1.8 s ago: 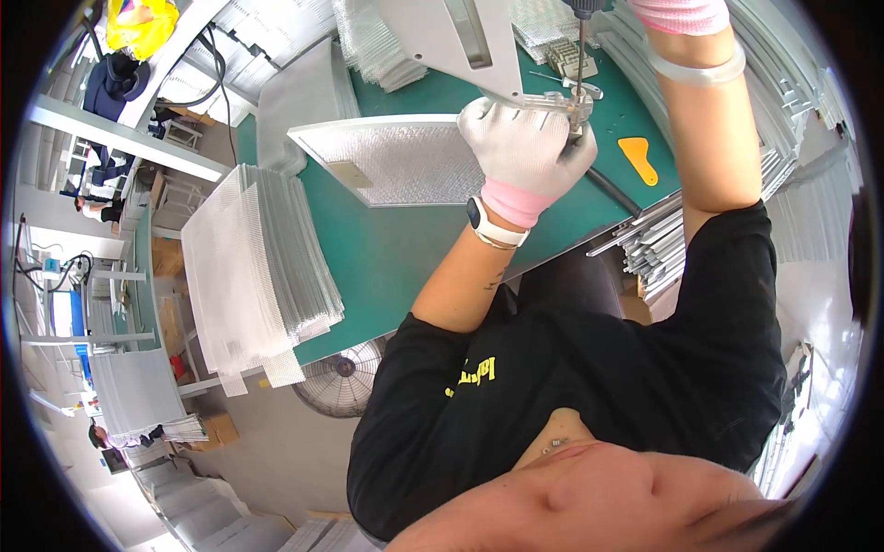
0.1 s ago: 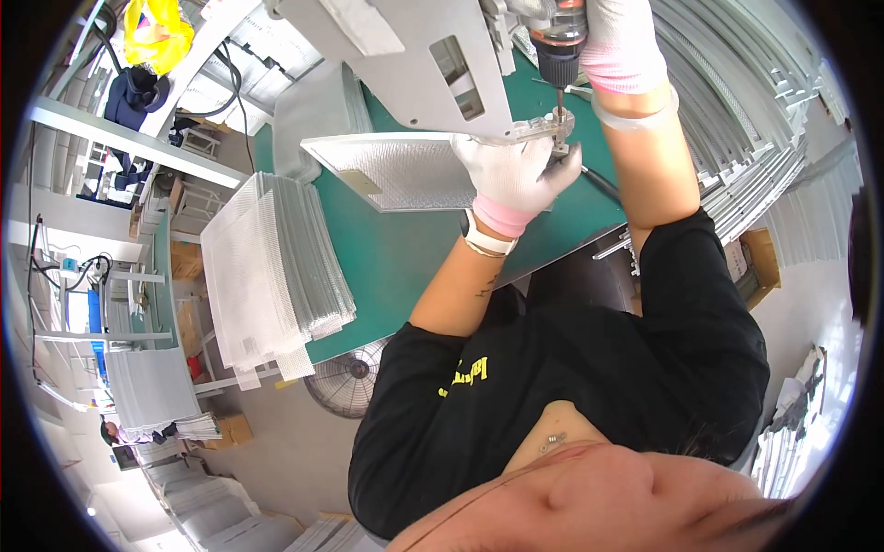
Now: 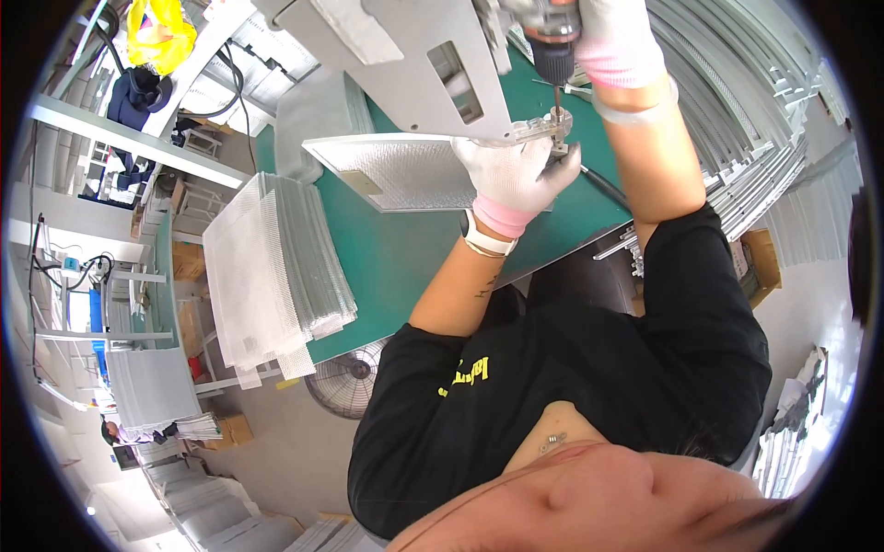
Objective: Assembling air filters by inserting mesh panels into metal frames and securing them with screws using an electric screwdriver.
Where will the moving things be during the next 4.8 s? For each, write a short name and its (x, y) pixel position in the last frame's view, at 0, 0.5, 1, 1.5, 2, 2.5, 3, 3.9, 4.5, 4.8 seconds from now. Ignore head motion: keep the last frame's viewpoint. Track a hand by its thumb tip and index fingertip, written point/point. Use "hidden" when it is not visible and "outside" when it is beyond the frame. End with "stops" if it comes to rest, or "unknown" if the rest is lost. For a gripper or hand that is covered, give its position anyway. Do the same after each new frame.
electric screwdriver with gray screw feeder: (500, 28) (515, 30) (538, 68) (553, 44) (573, 22) (566, 60) (560, 65) (587, 40) (488, 37) (471, 42)
left hand: (569, 149)/(561, 127) (530, 164)/(544, 138) (502, 173)/(521, 152) (507, 169)/(532, 152) (497, 162)/(509, 126) (502, 151)/(500, 112) (489, 152)/(496, 122) (574, 149)/(540, 139) (572, 141)/(567, 134) (575, 142)/(562, 150)

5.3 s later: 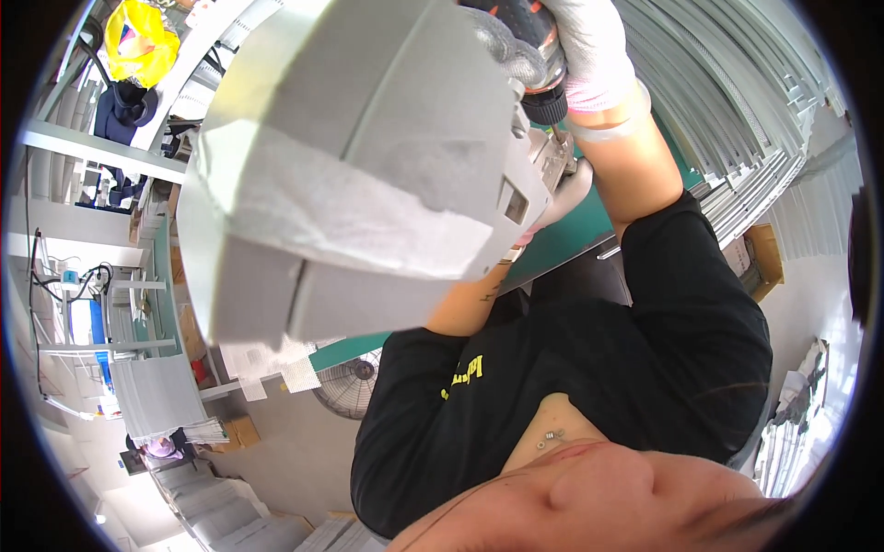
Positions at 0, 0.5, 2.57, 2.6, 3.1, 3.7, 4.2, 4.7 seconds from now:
metal-framed mesh filter: (433, 176) (428, 167) (535, 311) (536, 312) (522, 292) (504, 269) (482, 239) (486, 240)
electric screwdriver with gray screw feeder: (463, 83) (486, 27) (442, 221) (442, 224) (497, 236) (482, 46) (706, 2) hidden
left hand: (590, 159)/(569, 163) (572, 169)/(557, 173) (526, 317)/(523, 290) (527, 316)/(524, 291) (526, 312)/(518, 293) (472, 226)/(452, 223) (418, 274)/(409, 257) (429, 352)/(451, 333)

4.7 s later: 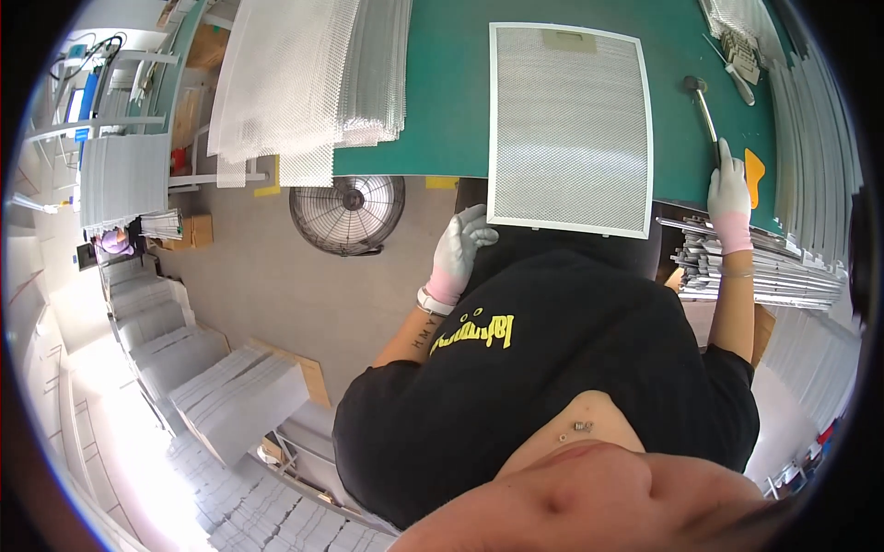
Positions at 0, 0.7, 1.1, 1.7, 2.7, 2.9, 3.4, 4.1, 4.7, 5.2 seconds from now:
metal-framed mesh filter: (570, 131) (570, 132) (643, 155) hidden hidden hidden hidden hidden hidden hidden
black-handled mallet: (711, 131) (549, 47) (637, 78) (723, 128) stops
notched mesh sheet: (280, 76) (280, 76) (280, 76) (285, 41) (579, 105) (577, 85) stops
notched mesh sheet: hidden hidden hidden outside outside outside outside outside (568, 58) (571, 85)
left hand: (452, 214)/(480, 205) (497, 209)/(506, 199) (474, 197)/(483, 172) (320, 171)/(294, 126) (565, 80)/(552, 44) (564, 108)/(549, 50) outside outside (561, 214)/(533, 143) (489, 145)/(462, 100)
right hand: (718, 170)/(723, 138) (574, 76)/(556, 38) (748, 184)/(760, 156) unknown

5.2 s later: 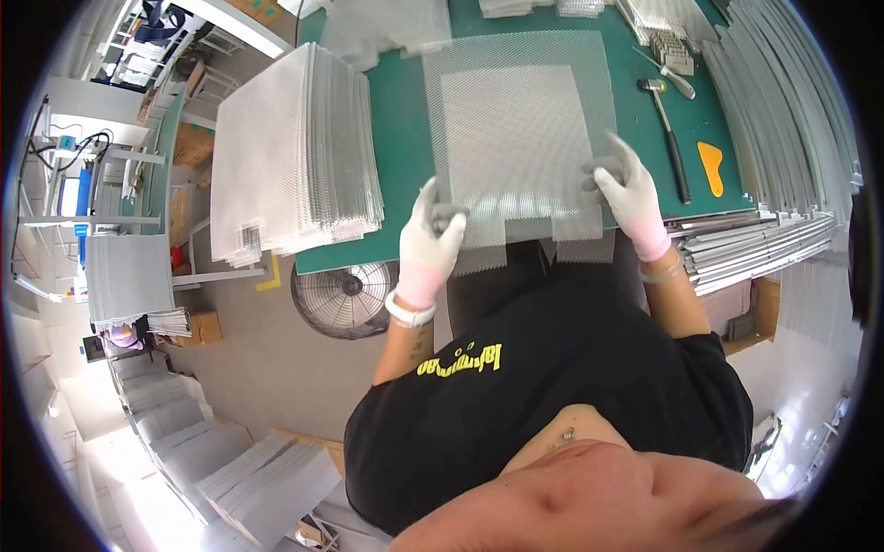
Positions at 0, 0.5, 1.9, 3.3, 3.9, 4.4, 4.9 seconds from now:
notched mesh sheet: (521, 142) (520, 155) (498, 143) hidden hidden hidden hidden
notched mesh sheet: hidden hidden outside (516, 133) stops
notched mesh sheet: (384, 19) (384, 19) (384, 19) (384, 19) (384, 19) outside outside
left hand: (460, 217)/(429, 180) (467, 205)/(441, 173) (460, 202)/(442, 168) (486, 195)/(443, 159) (482, 193)/(442, 154) (414, 19)/(378, 27) outside/(355, 2)
right hand: (597, 174)/(598, 140) (581, 163)/(593, 126) outside (576, 181)/(590, 146) (575, 181)/(587, 149) (626, 177)/(632, 151) (642, 190)/(647, 167)

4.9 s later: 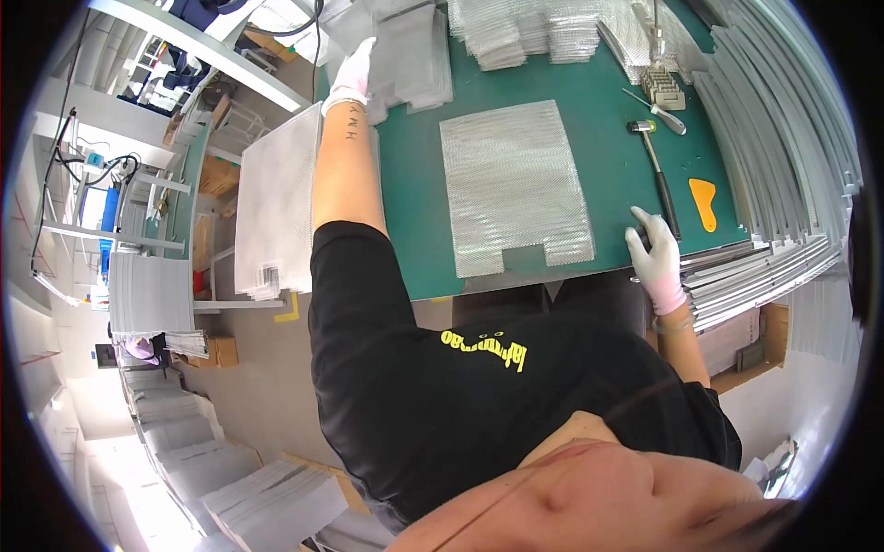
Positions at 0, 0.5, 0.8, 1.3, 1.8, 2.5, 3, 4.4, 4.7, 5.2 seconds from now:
notched mesh sheet: (384, 52) (362, 37) (429, 145) (417, 205) (450, 192) (508, 189) (507, 187) (511, 189) (511, 189) hidden
notched mesh sheet: hidden hidden hidden hidden hidden hidden hidden (575, 57) (422, 143) (512, 184)
left hand: (369, 36)/(362, 56) (299, 41)/(314, 50) (468, 228)/(407, 186) (501, 342)/(510, 317) (423, 285)/(420, 257) (479, 222)/(451, 187) (480, 224)/(458, 195) (499, 215)/(476, 176) (447, 238)/(431, 209) (496, 247)/(454, 208)
right hand: (631, 231)/(636, 208) (626, 227)/(628, 206) (540, 241)/(527, 172) (584, 235)/(597, 186) (609, 222)/(614, 191) (568, 227)/(583, 183) (567, 229)/(579, 188) (591, 111)/(643, 61) (554, 247)/(582, 182) (578, 239)/(595, 188)

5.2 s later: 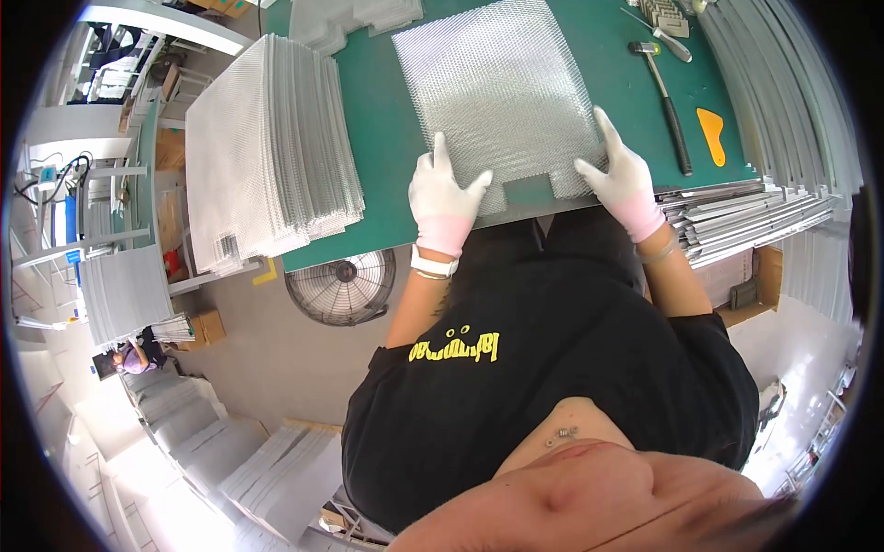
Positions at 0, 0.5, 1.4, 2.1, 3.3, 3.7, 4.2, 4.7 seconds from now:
notched mesh sheet: (504, 103) (501, 109) (510, 133) (510, 133) (510, 133) (509, 143) stops
gray plastic latch: hidden hidden (662, 13) (684, 16) (551, 258) (548, 230) (545, 232) (555, 232)
left hand: (486, 176)/(434, 135) (483, 175)/(438, 135) (487, 249)/(457, 214) (468, 239)/(487, 246) (479, 237)/(488, 229) (505, 223)/(517, 219) (506, 228)/(513, 227) (503, 231)/(508, 226)
right hand: (580, 165)/(599, 110) (586, 145)/(591, 118) (670, 30)/(678, 12) (691, 35)/(685, 25) (550, 255)/(544, 236) (556, 232)/(540, 221) (543, 236)/(545, 227) (553, 233)/(552, 221)

